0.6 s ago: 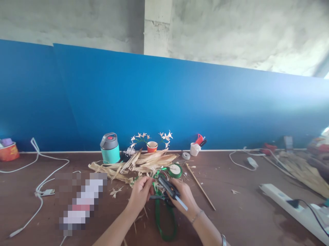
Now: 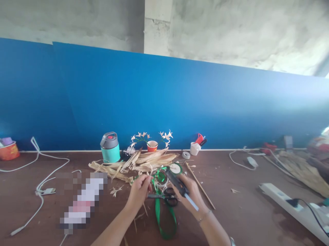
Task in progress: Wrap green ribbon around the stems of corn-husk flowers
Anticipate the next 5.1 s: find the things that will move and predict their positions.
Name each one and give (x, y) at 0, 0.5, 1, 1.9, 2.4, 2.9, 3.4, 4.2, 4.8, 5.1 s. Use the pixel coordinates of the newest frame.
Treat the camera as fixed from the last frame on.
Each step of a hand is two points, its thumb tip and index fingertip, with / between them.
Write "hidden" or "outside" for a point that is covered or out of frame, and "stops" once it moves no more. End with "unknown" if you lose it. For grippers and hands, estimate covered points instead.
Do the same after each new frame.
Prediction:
black hot glue gun: (176, 183) (197, 189) (200, 192) stops
corn-husk flower on a stem: (150, 174) (149, 171) (147, 171) (146, 170) (150, 170) (148, 167) (148, 168) (149, 168) (151, 169) (153, 170)
green ribbon: (164, 219) (164, 219) (162, 215) (163, 163) (157, 176) (156, 171) (154, 173) (155, 173) (154, 175) (156, 181)
left hand: (151, 176)/(153, 181) (149, 175)/(152, 176) (148, 173)/(150, 175) (145, 173)/(146, 176) (149, 177)/(151, 183) (149, 173)/(151, 176) (150, 174)/(152, 177) (151, 177)/(152, 177) (152, 178)/(153, 180) (154, 180)/(154, 184)
right hand: (177, 186)/(176, 185) (207, 195)/(201, 188) (162, 193)/(161, 194) (184, 145)/(185, 147) (157, 172)/(151, 173) (162, 171)/(163, 175) (159, 175)/(161, 175) (160, 175)/(161, 174) (159, 178)/(158, 178) (156, 179)/(157, 180)

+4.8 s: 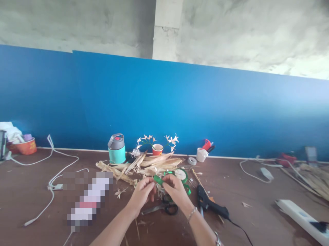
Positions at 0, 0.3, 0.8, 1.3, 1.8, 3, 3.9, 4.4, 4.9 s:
corn-husk flower on a stem: (155, 173) (157, 174) (159, 175) (160, 176) stops
green ribbon: (158, 180) (160, 186) (160, 182) (162, 189) (162, 189) (161, 184) (164, 185) (164, 187) (165, 189)
left hand: (156, 182)/(157, 185) (158, 184)/(157, 189) (159, 185)/(159, 189) (162, 187)/(161, 190) (162, 186)/(161, 190) (160, 185)/(160, 188) (163, 186)/(163, 190) (163, 188)/(163, 193) (164, 190)/(165, 194)

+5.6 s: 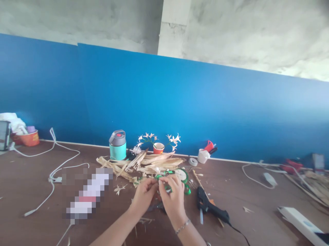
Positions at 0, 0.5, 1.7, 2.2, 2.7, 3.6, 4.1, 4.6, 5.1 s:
corn-husk flower on a stem: (158, 173) (161, 174) (160, 175) (161, 176) (159, 174) (162, 178) (164, 176) (162, 179) (160, 178)
green ribbon: (158, 178) (158, 180) (157, 177) (155, 180) (156, 178) (160, 186) (160, 185) (159, 183) (158, 186)
right hand: (162, 181)/(159, 182) (163, 180)/(161, 183) (162, 182)/(160, 186) (161, 183)/(161, 188) (165, 179)/(162, 177) (165, 183)/(167, 163) (162, 181)/(164, 169) (161, 184)/(162, 170) (158, 183)/(158, 181)

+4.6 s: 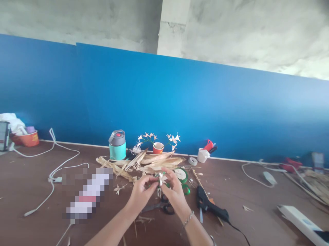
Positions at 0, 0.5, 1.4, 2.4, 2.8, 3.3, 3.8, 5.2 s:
corn-husk flower on a stem: (162, 178) (160, 178) (158, 177) (158, 178) (158, 179) (159, 182) (157, 183) (157, 180)
green ribbon: (159, 182) (158, 185) (159, 190) (159, 193) (161, 194) (159, 194) (157, 193) (156, 187)
left hand: (157, 183)/(158, 182) (158, 182)/(156, 186) (157, 184)/(156, 185) (158, 182)/(155, 186) (158, 184)/(153, 187) (157, 190)/(155, 191) (155, 190)/(156, 190) (151, 184)/(154, 187)
right hand: (161, 184)/(162, 170) (158, 182)/(158, 181) (158, 181)/(159, 186) stops

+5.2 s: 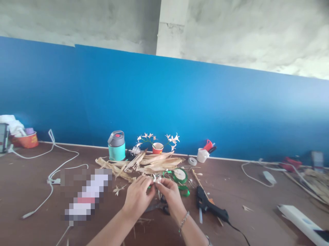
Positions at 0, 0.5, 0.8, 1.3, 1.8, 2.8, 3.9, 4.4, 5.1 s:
corn-husk flower on a stem: (157, 180) (157, 182) (156, 184) (154, 189) (157, 185) (156, 186) (159, 190) (160, 189) (160, 198)
green ribbon: (156, 188) (157, 194) (155, 197) (151, 197) (157, 186) (156, 181) (156, 181) (154, 181) (157, 187)
left hand: (150, 185)/(153, 188) (158, 189)/(153, 192) (156, 191)/(154, 194) (152, 191)/(148, 191) (158, 185)/(150, 188) (154, 185)/(153, 185) (155, 186)/(155, 188) (154, 191)/(155, 191) (158, 193)/(155, 193)
right hand: (155, 183)/(157, 187) (159, 187)/(156, 187) (158, 191)/(154, 178) (159, 190)/(152, 189) (162, 184)/(157, 184) (157, 187)/(156, 188) (160, 190)/(157, 187) (161, 192)/(158, 193) (160, 196)/(158, 196)

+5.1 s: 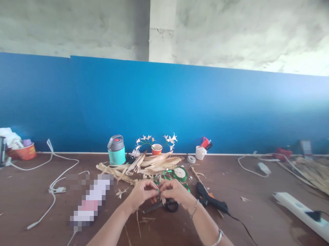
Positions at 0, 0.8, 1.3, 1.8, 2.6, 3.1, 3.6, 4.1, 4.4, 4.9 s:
corn-husk flower on a stem: (163, 197) (161, 189) (161, 188) (158, 189) (158, 192) (161, 188) (162, 188) (159, 188) (158, 194) (159, 200)
left hand: (160, 192)/(157, 193) (158, 186)/(156, 188) (156, 188)/(156, 184) (157, 186)/(156, 185) (156, 189)/(156, 190) (157, 185)/(154, 189) (156, 185)/(157, 183) (156, 185)/(156, 184) (156, 187)/(155, 187) (157, 191)/(155, 192)
right hand: (162, 196)/(161, 196) (161, 188)/(158, 186) (161, 187)/(158, 189) (159, 187)/(157, 189) (160, 192)/(158, 193) (161, 191)/(157, 183) (161, 186)/(159, 188) (160, 186)/(157, 188) (157, 190)/(158, 194) (159, 196)/(159, 196)

